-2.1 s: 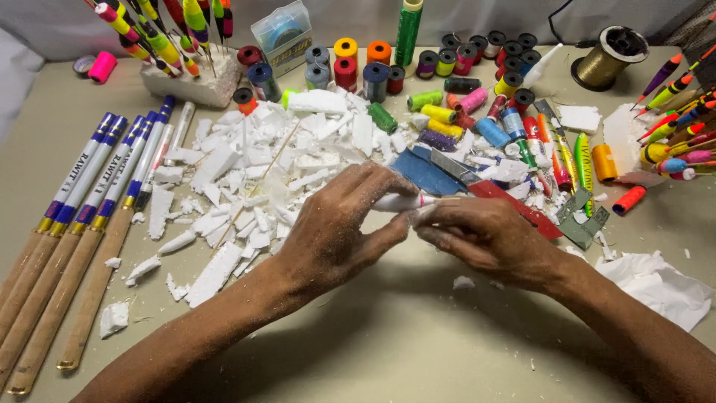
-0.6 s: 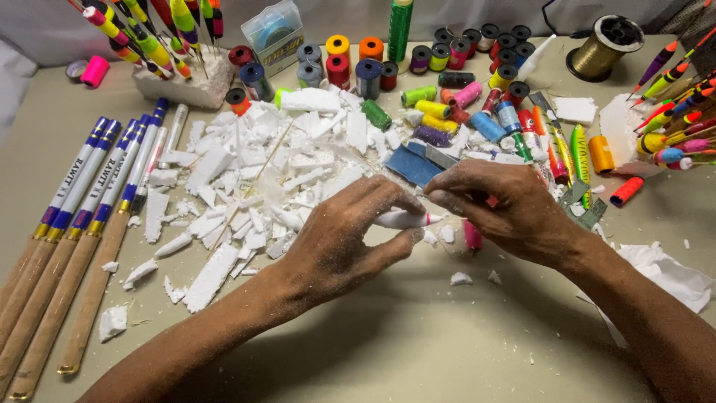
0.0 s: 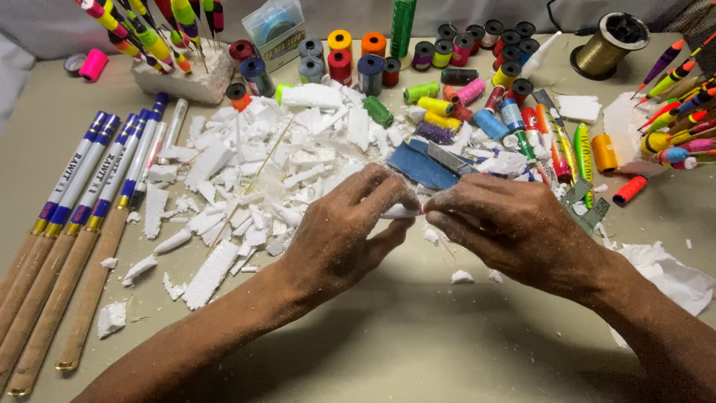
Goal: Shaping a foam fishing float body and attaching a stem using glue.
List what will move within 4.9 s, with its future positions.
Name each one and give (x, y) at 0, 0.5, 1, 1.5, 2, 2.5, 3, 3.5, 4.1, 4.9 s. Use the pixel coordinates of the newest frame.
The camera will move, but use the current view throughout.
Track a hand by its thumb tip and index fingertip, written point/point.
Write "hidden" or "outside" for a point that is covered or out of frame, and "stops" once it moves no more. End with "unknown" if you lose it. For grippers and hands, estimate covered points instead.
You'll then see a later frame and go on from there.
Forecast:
left hand: (403, 218)/(410, 208) (407, 216)/(415, 192) (406, 216)/(411, 206) (408, 212)/(414, 187) (412, 221)/(415, 213) (410, 218)/(410, 199) (405, 213)/(410, 193) (412, 206)/(408, 204) (406, 205)/(408, 200) (409, 207)/(408, 192)
right hand: (435, 224)/(433, 214) (430, 211)/(419, 202) (432, 216)/(429, 202) (430, 229)/(415, 218) (444, 211)/(434, 197) (425, 225)/(418, 214) (426, 239)/(431, 237) (423, 247)/(423, 240) (423, 247)/(420, 240) (450, 229)/(449, 224)

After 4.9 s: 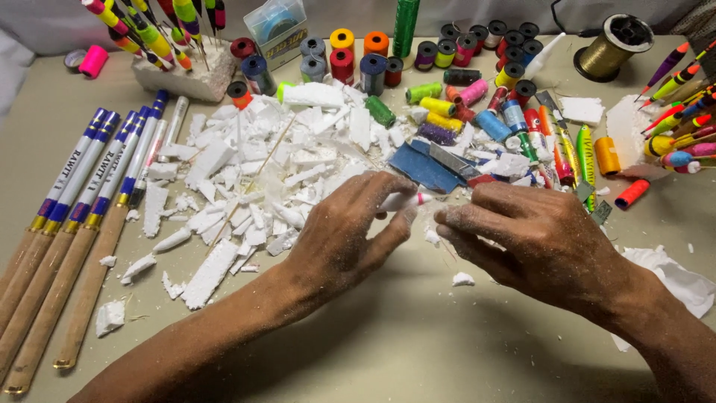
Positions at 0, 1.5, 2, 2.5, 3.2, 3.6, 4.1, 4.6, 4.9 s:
white foam float with pink band and stem: (403, 201) (396, 204) (403, 198) (421, 221) (421, 215) (416, 212) (421, 214) (409, 201) (420, 208)
pink thread spool: hidden hidden hidden (473, 226) (499, 227) (500, 230) (500, 233) (491, 235) (486, 237)
left hand: (410, 210)/(409, 194) (416, 215)/(411, 198) (404, 215)/(407, 185) (423, 235)/(428, 206) (413, 211)/(412, 213) (414, 216)/(416, 206) (411, 211)/(413, 213) (408, 208)/(408, 197) (414, 213)/(416, 205)
right hand: (451, 232)/(450, 226) (442, 230)/(448, 228) (431, 255)/(440, 254) (444, 194)/(434, 183) (446, 211)/(441, 197) (437, 219)/(421, 207) (450, 219)/(443, 205) (430, 240)/(418, 222) (447, 238)/(437, 224)

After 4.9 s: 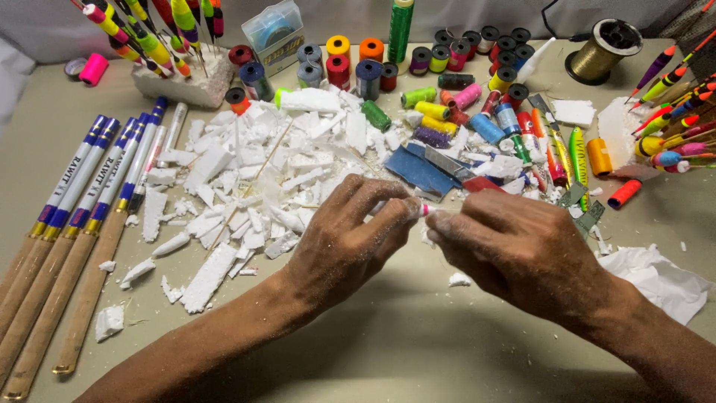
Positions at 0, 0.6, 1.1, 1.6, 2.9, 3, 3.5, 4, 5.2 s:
white foam float with pink band and stem: (416, 209) (421, 214) (418, 208) (419, 212) (399, 199) (402, 203) (410, 214) (404, 208) (412, 224)
left hand: (410, 214)/(412, 206) (420, 222)/(422, 212) (413, 212)/(411, 206) (418, 216)/(417, 211) (404, 207)/(406, 195) (405, 211)/(407, 199) (421, 229)/(423, 206) (406, 218)/(408, 202) (414, 235)/(420, 221)
right hand: (442, 239)/(432, 225) (438, 202)/(429, 200) (443, 221)/(442, 215) (440, 200)/(430, 192) (425, 245)/(420, 238) (429, 243)/(424, 236) (436, 206)/(425, 198) (436, 228)/(432, 219) (440, 198)/(433, 187)

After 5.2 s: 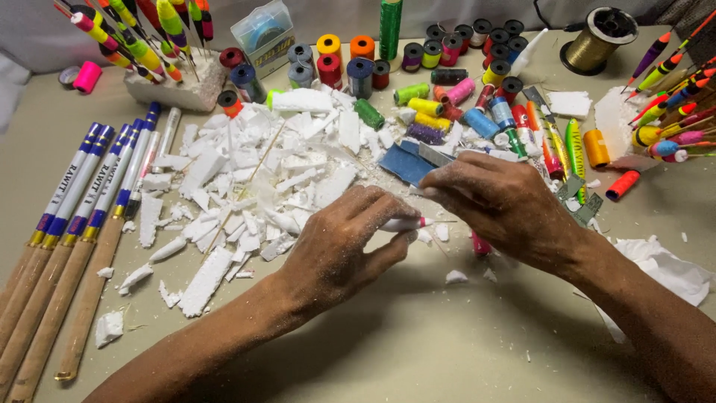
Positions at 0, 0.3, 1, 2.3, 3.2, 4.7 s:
white foam float with pink band and stem: (404, 224) (393, 208) (400, 219) (386, 201) (396, 209) (389, 203)
left hand: (406, 234)/(412, 221) (405, 219)/(401, 200) (406, 228)/(404, 218) (391, 202)/(387, 198) (398, 208)/(390, 207) (392, 201)/(386, 201)
right hand: (432, 197)/(424, 185) (425, 221)/(418, 214) (426, 196)/(423, 188) (412, 243)/(403, 230) (420, 237)/(414, 227) (416, 239)/(406, 227)

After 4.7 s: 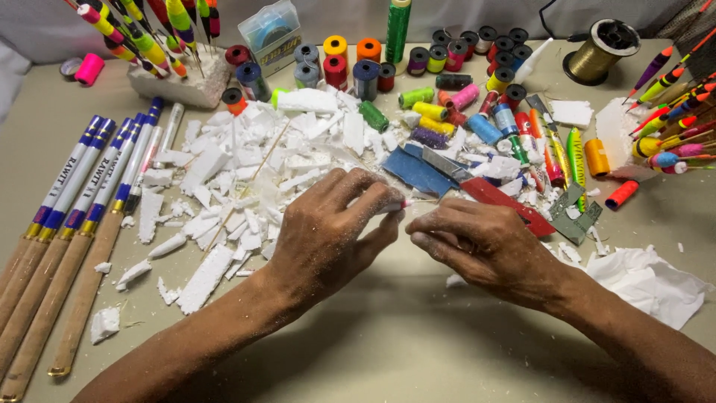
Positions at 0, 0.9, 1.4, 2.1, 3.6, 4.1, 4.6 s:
white foam float with pink band and stem: (394, 206) (396, 205) (400, 218) (419, 230) (404, 204) (426, 222) (410, 206)
pink thread spool: hidden hidden hidden (492, 214) hidden (475, 218) hidden
left hand: (396, 205)/(390, 204) (395, 203)/(389, 205) (407, 221)/(409, 213) (414, 233)/(415, 226) (394, 203)/(394, 206) (415, 228)/(425, 218) (395, 208)/(407, 207)
right hand: (419, 243)/(409, 231) (421, 240)/(415, 231) (426, 211)/(415, 206) (431, 210)/(421, 200) (420, 242)/(414, 232) (430, 213)/(413, 210) (434, 226)/(426, 218)

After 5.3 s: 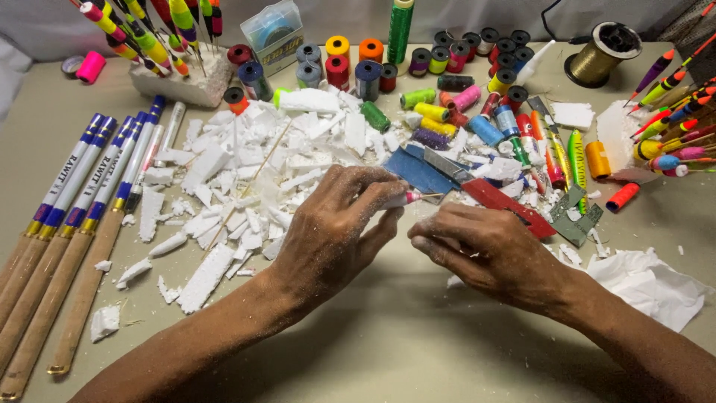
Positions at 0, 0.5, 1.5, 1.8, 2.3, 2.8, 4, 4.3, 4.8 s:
white foam float with pink band and stem: (399, 198) (414, 223) (407, 214) (407, 207) (405, 209) (412, 222) (406, 208) (405, 212) (404, 213)
left hand: (396, 207)/(399, 190) (414, 235)/(421, 217) (409, 226)/(414, 205) (399, 212)/(404, 206) (404, 219)/(409, 204) (409, 229)/(410, 218) (403, 217)/(404, 202) (403, 214)/(400, 210) (403, 216)/(402, 208)
right hand: (419, 248)/(411, 236) (435, 201)/(424, 196) (422, 230)/(404, 213) (424, 247)/(418, 238) (427, 220)/(413, 209) (432, 214)/(429, 205) (417, 238)/(407, 228) (425, 236)/(419, 227) (418, 238)/(418, 233)

